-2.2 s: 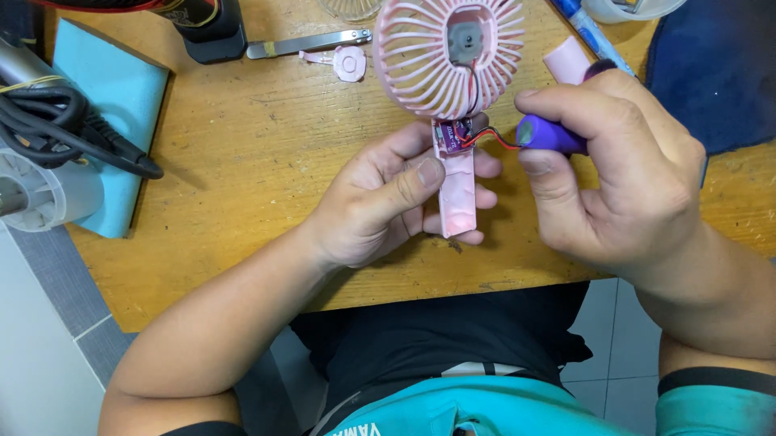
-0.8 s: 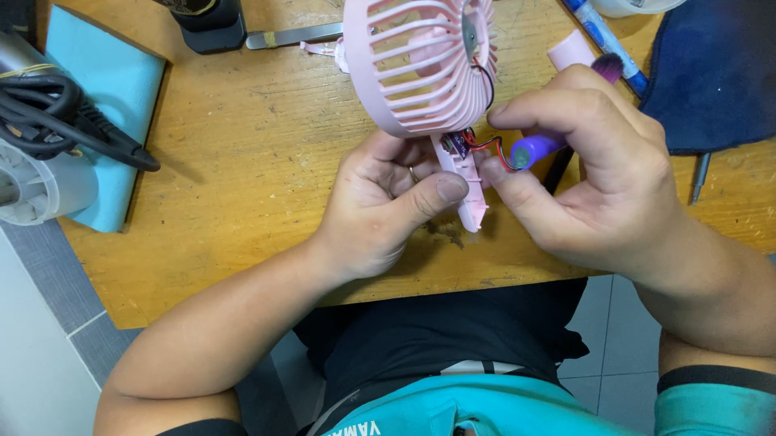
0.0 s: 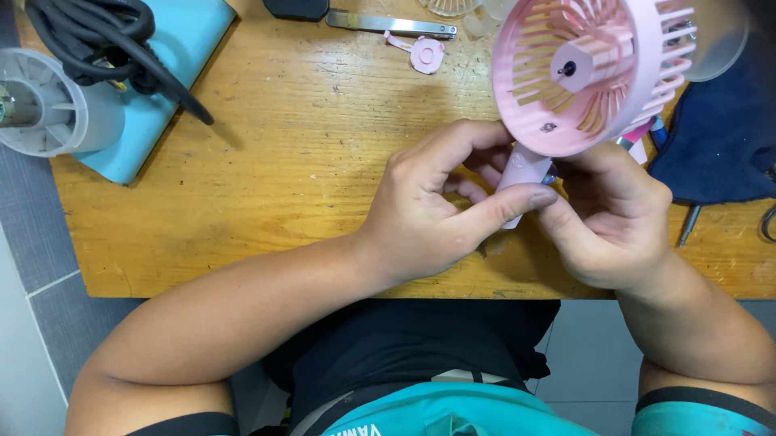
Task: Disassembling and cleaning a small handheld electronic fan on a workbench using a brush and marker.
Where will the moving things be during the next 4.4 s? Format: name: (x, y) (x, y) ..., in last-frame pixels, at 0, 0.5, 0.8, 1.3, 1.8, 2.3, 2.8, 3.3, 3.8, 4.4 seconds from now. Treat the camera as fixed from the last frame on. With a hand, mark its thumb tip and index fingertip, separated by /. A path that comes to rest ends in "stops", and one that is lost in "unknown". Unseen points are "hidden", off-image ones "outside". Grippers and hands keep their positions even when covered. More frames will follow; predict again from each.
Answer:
pink handheld fan: (567, 103) (515, 87) (499, 92) (497, 76) (506, 75) (511, 77) (515, 76) (518, 81) (521, 81) (515, 76)
purple cylindrical battery: (568, 179) (562, 182) (553, 188) (537, 178) (533, 177) (538, 179) (540, 187) stops
left hand: (541, 200)/(520, 142) (510, 171)/(531, 147) (506, 175)/(527, 145) (498, 151)/(497, 120) (500, 150)/(505, 122) (507, 152)/(507, 126) (510, 154)/(505, 129) (514, 165)/(493, 136) (512, 167)/(494, 137) (509, 161)/(479, 122)
right hand: (536, 199)/(550, 149) (534, 185)/(552, 134) (530, 187)/(550, 138) (518, 185)/(537, 123) (517, 184)/(535, 121) (522, 184)/(538, 123) (519, 188)/(538, 123) (523, 196)/(542, 127) (520, 196)/(543, 130) (519, 195)/(535, 126)

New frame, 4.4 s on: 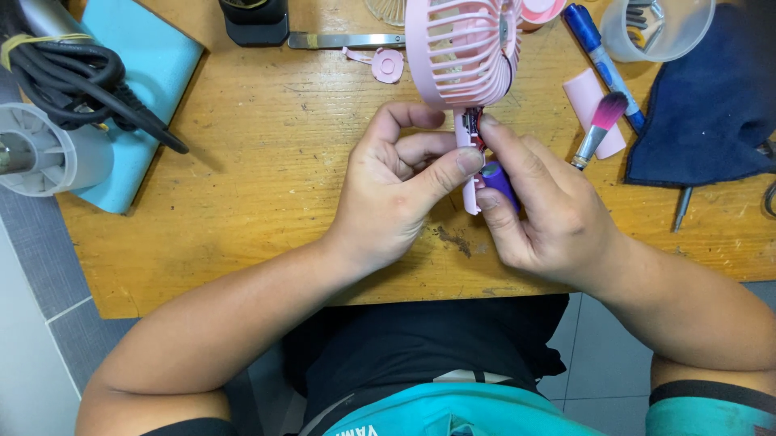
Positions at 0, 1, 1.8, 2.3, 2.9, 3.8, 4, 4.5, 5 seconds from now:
pink handheld fan: (466, 79) (469, 67) (428, 63) (424, 83) (412, 97) (412, 106) (410, 106) (410, 111) (391, 80)
purple cylindrical battery: (498, 184) (503, 186) (513, 169) (514, 167) (502, 171) (502, 170) (498, 170) (485, 168) (470, 142)
left hand: (469, 161)/(439, 125) (468, 154)/(450, 113) (456, 149)/(457, 102) (461, 162)/(479, 122) (456, 156)/(475, 124) (465, 167)/(485, 135) (466, 166)/(486, 133) (462, 166)/(476, 131) (437, 125)/(458, 114)
right hand: (484, 194)/(489, 125) (489, 190)/(490, 126) (500, 182)/(514, 147) (506, 176)/(523, 148) (503, 181)/(519, 164) (505, 183)/(513, 158) (497, 186)/(503, 159) (492, 181)/(491, 141) (527, 173)/(498, 139)

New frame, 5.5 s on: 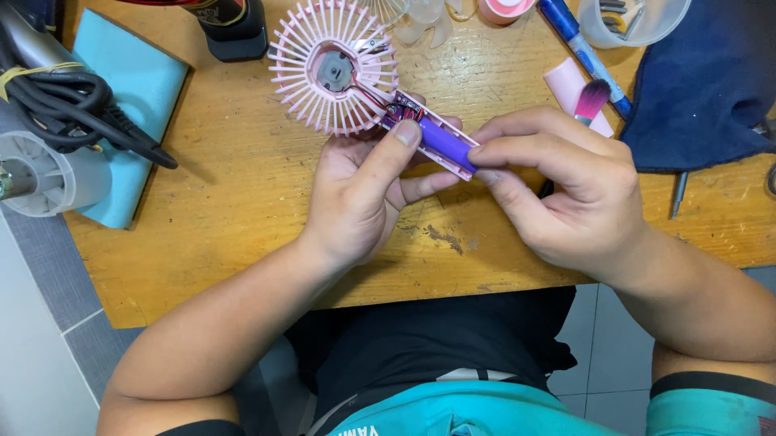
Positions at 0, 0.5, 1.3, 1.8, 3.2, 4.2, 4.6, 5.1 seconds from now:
pink handheld fan: (361, 92) (381, 105) (393, 96) (439, 104) (431, 64) (490, 101) stops
purple cylindrical battery: (444, 144) (459, 155) (448, 154) (461, 192) (427, 160) (461, 192) stops
left hand: (410, 132)/(424, 116) (429, 149)/(436, 123) (458, 163)/(452, 115) (478, 179)/(478, 156) (434, 149)/(426, 120) (470, 196)/(459, 155) (467, 194)/(456, 160) (469, 192)/(458, 153)
right hand: (481, 164)/(474, 154) (477, 175)/(486, 140) (468, 170)/(471, 145) (480, 153)/(482, 137) (532, 111)/(535, 87) (475, 155)/(463, 142) stops

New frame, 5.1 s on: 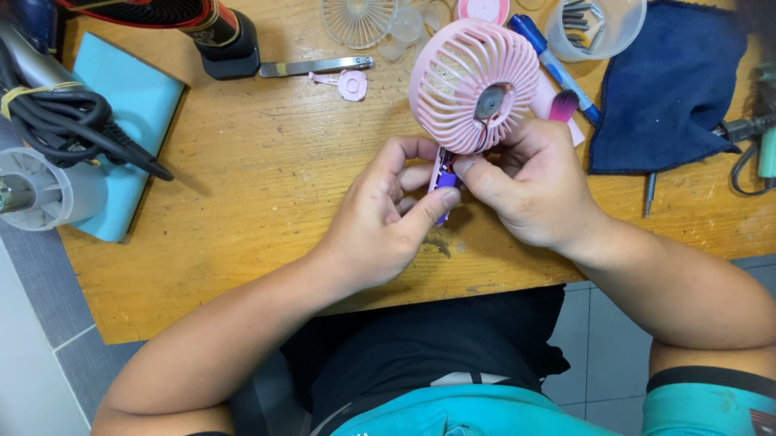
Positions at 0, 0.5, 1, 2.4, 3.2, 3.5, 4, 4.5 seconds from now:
pink handheld fan: (469, 109) (476, 107) (495, 124) (501, 123) (454, 102) (449, 113) (436, 111) (443, 112)
purple cylindrical battery: (446, 194) (445, 187) (457, 204) (456, 200) (437, 192) (434, 193) (427, 190) (421, 176)
pink handle cover: (549, 103) (549, 103) (549, 103) (549, 103) (549, 103) (549, 103) (534, 109) (575, 76)
left hand: (455, 196)/(443, 160) (452, 197)/(442, 162) (462, 217)/(458, 177) (461, 211)/(457, 175) (443, 190)/(442, 158) (443, 190)/(439, 139) (442, 180)/(432, 147) (431, 176)/(422, 163)
right hand: (458, 159)/(449, 150) (458, 158)/(450, 151) (469, 181)/(473, 123) (471, 179)/(477, 132) (538, 123)/(547, 26) (575, 66)/(571, 47) (519, 115)/(527, 85) (567, 89)/(561, 18)

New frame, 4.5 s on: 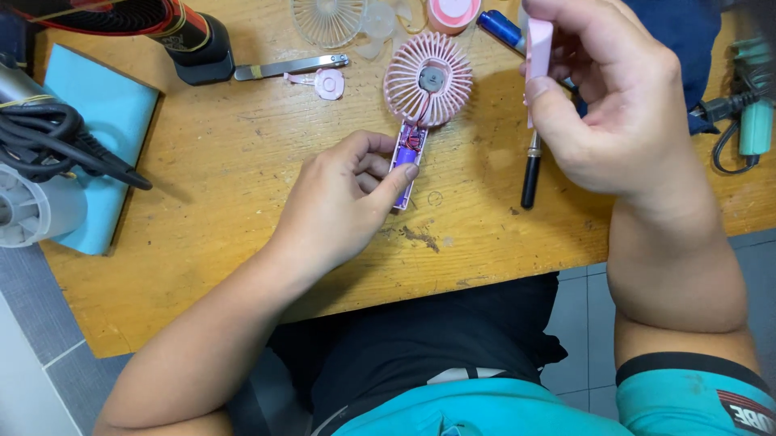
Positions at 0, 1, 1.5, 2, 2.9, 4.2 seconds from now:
pink handheld fan: (422, 107) (389, 86) (395, 86) (390, 61) stops
purple cylindrical battery: (404, 172) (397, 176) (396, 176) (400, 151) (407, 163) (408, 152)
pink handle cover: (538, 61) (454, 195) stops
makeup brush with pink bristles and black handle: (533, 151) (532, 144) (503, 202) (441, 242) (495, 213) (476, 234)
left hand: (413, 171)/(404, 159) (401, 157)/(407, 143) (411, 166)/(419, 143) (395, 144)/(424, 131) (400, 149)/(428, 121) (395, 144)/(416, 117)
right hand: (542, 77)/(530, 5) (544, 156)/(517, 141) (482, 183)/(492, 154) (437, 217)/(434, 206) (469, 193)/(480, 172) (462, 224)/(455, 218)

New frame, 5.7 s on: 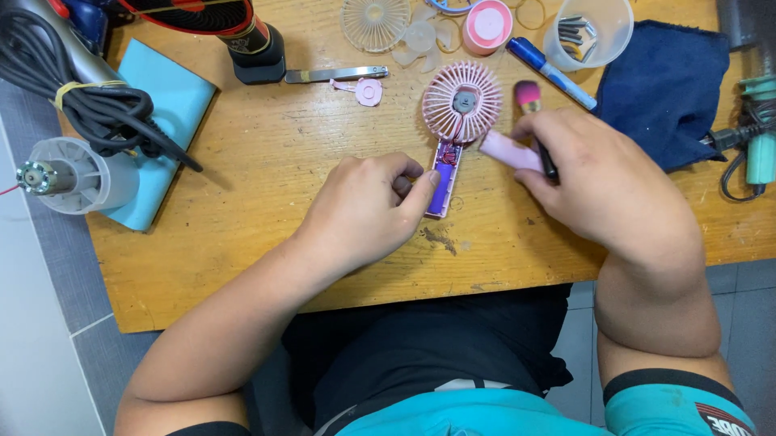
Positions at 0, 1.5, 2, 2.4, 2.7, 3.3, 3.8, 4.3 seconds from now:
pink handheld fan: (457, 126) (437, 140) stops
purple cylindrical battery: (441, 188) (488, 180) (488, 180) (488, 180) hidden hidden hidden hidden
makeup brush with pink bristles and black handle: (540, 136) (481, 101) (549, 80) (510, 118) (486, 159) (480, 177) (503, 194) (487, 226)
small pink motor cap with stem: (366, 91) (383, 72) (391, 81) (381, 56) (404, 145) (425, 147) (428, 166) (415, 139)
left hand: (434, 178)/(422, 198) (350, 103)/(349, 99) (372, 109)/(357, 85) (362, 80)/(350, 77) (396, 110)/(397, 95) (394, 129)/(420, 85) (414, 170)/(429, 97) (410, 149)/(426, 108)
right hand: (516, 169)/(519, 140) (463, 122)/(451, 83) (528, 84)/(517, 62) (490, 134)/(479, 98) (473, 172)/(457, 135) (470, 198)/(455, 161) (492, 217)/(476, 174) (480, 250)/(455, 217)

